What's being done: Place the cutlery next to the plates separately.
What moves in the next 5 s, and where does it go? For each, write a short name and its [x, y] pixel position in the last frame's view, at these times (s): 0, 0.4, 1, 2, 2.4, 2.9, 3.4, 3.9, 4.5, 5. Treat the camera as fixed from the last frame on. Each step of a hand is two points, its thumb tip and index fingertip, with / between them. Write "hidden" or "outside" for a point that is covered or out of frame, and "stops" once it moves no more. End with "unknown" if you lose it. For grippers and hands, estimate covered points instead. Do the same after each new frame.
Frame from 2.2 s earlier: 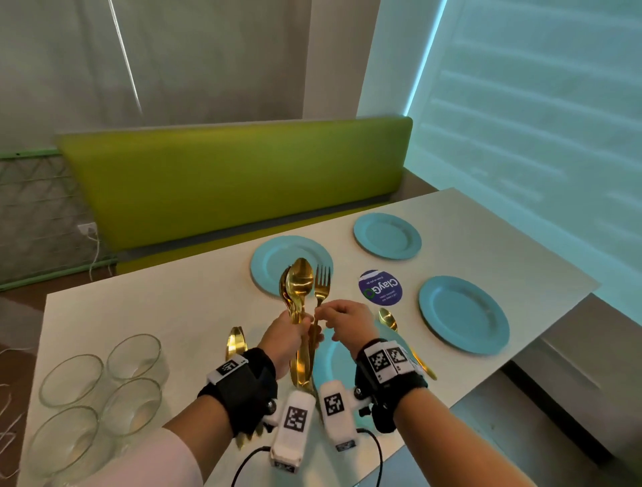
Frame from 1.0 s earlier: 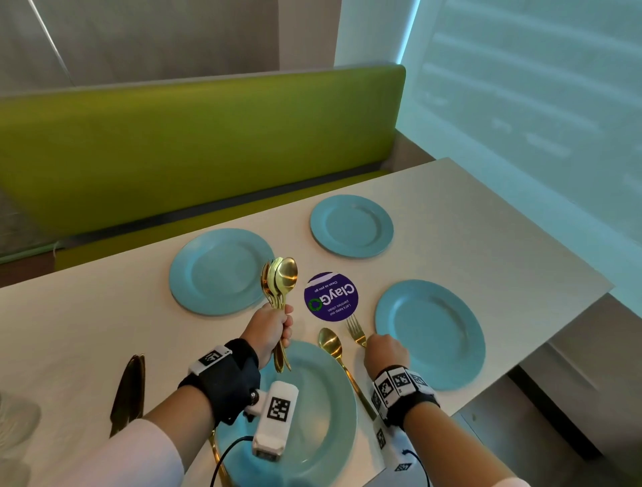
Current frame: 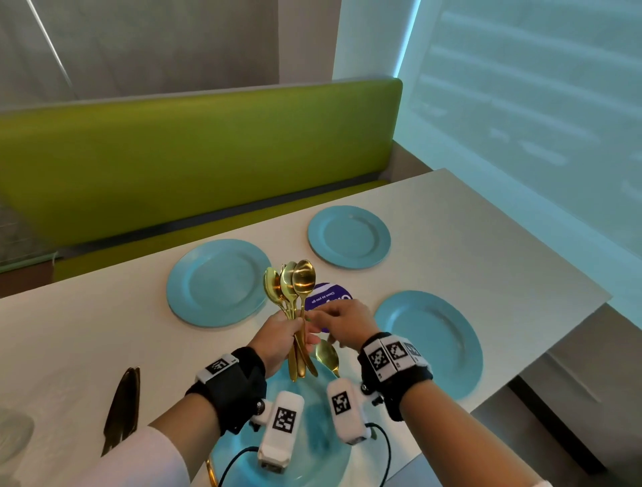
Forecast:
bunch of gold spoons and forks: [292, 311] [309, 310] [322, 300] [328, 297] [326, 296] [294, 297] [271, 318] [282, 296] [280, 249] [284, 241]
gold spoon: [303, 306] [328, 299] [467, 314] [456, 317] stops
gold spoon: hidden hidden hidden hidden hidden hidden hidden [289, 263] [389, 209] [392, 221]
left hand: [300, 317]/[312, 315] [322, 319]/[332, 321] [328, 303]/[336, 303] [334, 297]/[341, 295] [332, 294]/[339, 294] [302, 296]/[313, 305] [285, 320]/[283, 318] [288, 294]/[293, 294] [283, 250]/[287, 255] [286, 244]/[291, 245]
right hand: [309, 310]/[309, 319] [327, 303]/[328, 312] [470, 311]/[467, 314] [470, 318]/[461, 321] [450, 284]/[448, 286] [311, 300]/[298, 298] [287, 314]/[274, 315] [298, 274]/[293, 276] [391, 219]/[390, 221] [400, 239]/[399, 237]

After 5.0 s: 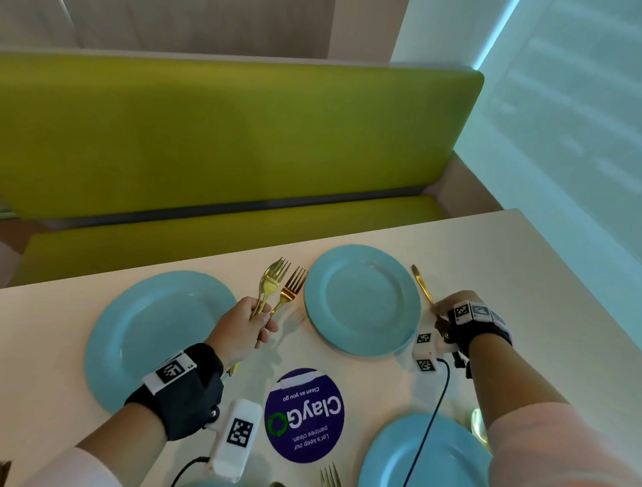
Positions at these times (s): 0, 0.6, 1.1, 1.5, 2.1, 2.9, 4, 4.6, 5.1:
bunch of gold spoons and forks: [263, 302] [263, 302] [265, 306] [262, 306] [254, 318] [187, 307] [186, 340] hidden hidden
gold spoon: [429, 298] [416, 279] [415, 280] [404, 274] stops
gold fork: [280, 301] [279, 302] [282, 306] [280, 305] [272, 338] [286, 301] [265, 306] stops
gold spoon: hidden hidden hidden hidden hidden hidden [191, 327] [207, 337] [251, 325]
gold fork: hidden hidden hidden hidden hidden hidden hidden [148, 404] [116, 343]
left hand: [264, 308]/[271, 310] [266, 307]/[272, 310] [268, 310]/[274, 311] [266, 306]/[272, 310] [261, 311]/[266, 322] [195, 303]/[201, 312] [190, 348]/[197, 348] [137, 409]/[136, 404] [104, 353]/[113, 346]
right hand: [436, 318]/[434, 317] [418, 284]/[430, 301] [411, 286]/[427, 303] [414, 266]/[426, 281] [274, 329]/[271, 333] [298, 304]/[296, 309] [201, 305]/[196, 299] [225, 332]/[223, 333] [249, 329]/[263, 335]

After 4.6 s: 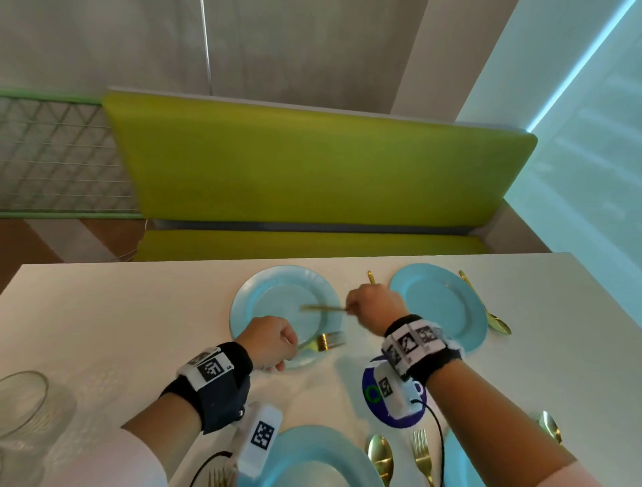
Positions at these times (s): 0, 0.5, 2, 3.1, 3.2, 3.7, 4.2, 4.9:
gold spoon: [339, 308] [353, 312] [343, 310] stops
gold fork: [303, 346] [276, 303] [248, 352] [209, 315] [209, 312] [219, 299] [218, 293] [213, 319]
left hand: [295, 349]/[297, 344] [268, 309]/[274, 304] [232, 365]/[238, 336] [135, 302]/[133, 300] [134, 302]/[133, 301] [133, 307]/[132, 307] [130, 312]/[129, 313] [162, 383]/[159, 382]
right hand: [351, 307]/[345, 310] [347, 317]/[360, 322] [233, 354]/[231, 358] [215, 311]/[214, 318] [214, 312]/[214, 317] [221, 302]/[222, 304] [222, 299]/[223, 302] [232, 310]/[241, 318]

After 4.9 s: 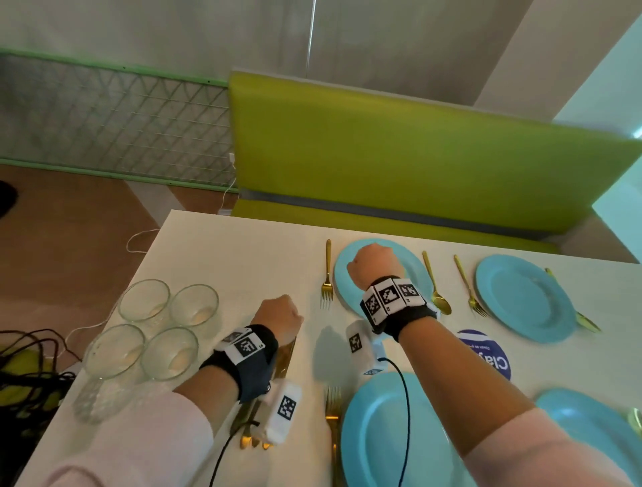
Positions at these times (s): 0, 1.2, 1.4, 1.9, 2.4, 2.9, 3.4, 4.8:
bunch of gold knives: [276, 374] [265, 372] [265, 372] [269, 379] [311, 378] [275, 356] [261, 376] [249, 382]
gold knife: hidden hidden hidden hidden hidden [344, 438] [287, 451] [306, 464]
left hand: [299, 311]/[291, 311] [255, 394]/[247, 385] [253, 394]/[248, 383] [263, 390]/[265, 402] [305, 400]/[317, 408] [274, 375]/[281, 386] [266, 392]/[267, 405] [262, 400]/[255, 407]
right hand: [358, 262]/[362, 270] [365, 391]/[364, 390] [355, 391]/[352, 394] [343, 415]/[339, 416] [311, 392]/[307, 408] [349, 426]/[344, 447] [296, 441]/[293, 452] [315, 466]/[321, 468]

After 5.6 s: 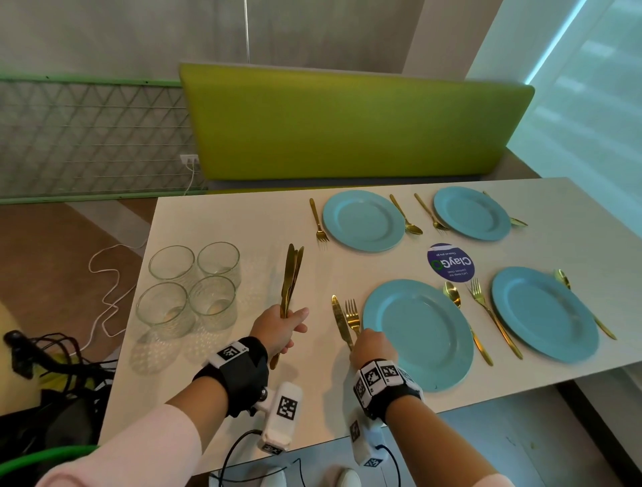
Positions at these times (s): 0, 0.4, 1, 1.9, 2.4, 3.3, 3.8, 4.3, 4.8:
bunch of gold knives: [287, 303] [287, 304] [288, 305] [328, 283] [364, 261] [396, 241] [395, 242] [399, 242] [405, 240]
gold knife: hidden hidden hidden [339, 282] [427, 271] [468, 315] [467, 314] [470, 315] [466, 304]
left hand: [305, 304]/[298, 315] [306, 306]/[299, 317] [306, 307]/[300, 317] [330, 282]/[343, 298] [362, 273]/[373, 284] [396, 246]/[406, 250] [396, 247]/[404, 252] [394, 252]/[405, 252] [402, 248]/[413, 248]
right hand: [361, 342]/[362, 343] [363, 342]/[362, 344] [362, 341]/[363, 342] [334, 293]/[328, 301] [424, 279]/[422, 279] [491, 311]/[488, 316] [493, 309]/[488, 313] [496, 310]/[492, 315] [484, 271]/[481, 278]

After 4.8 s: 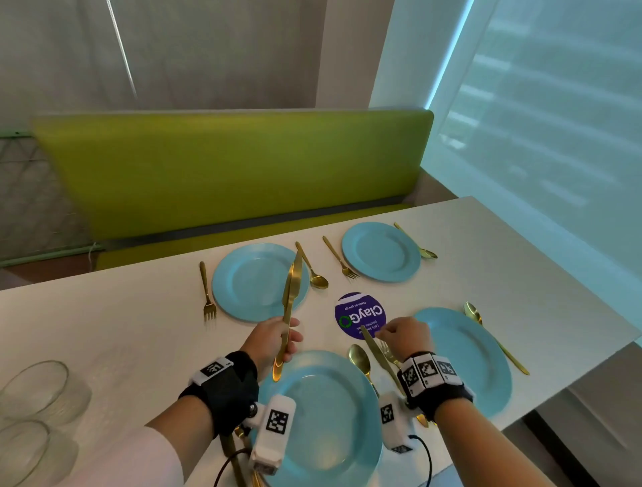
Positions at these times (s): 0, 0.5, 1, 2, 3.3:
gold knife: hidden [302, 326] [276, 349] [329, 259] [326, 256]
gold knife: hidden hidden [222, 327] [228, 260] [228, 263]
left hand: [283, 327]/[297, 324] [280, 337]/[287, 343] [222, 332]/[232, 343] [226, 267]/[234, 262] [226, 270]/[235, 265]
right hand: [382, 334]/[382, 340] [294, 329]/[283, 322] [280, 347]/[275, 343] [331, 259]/[335, 262] [332, 257]/[333, 257]

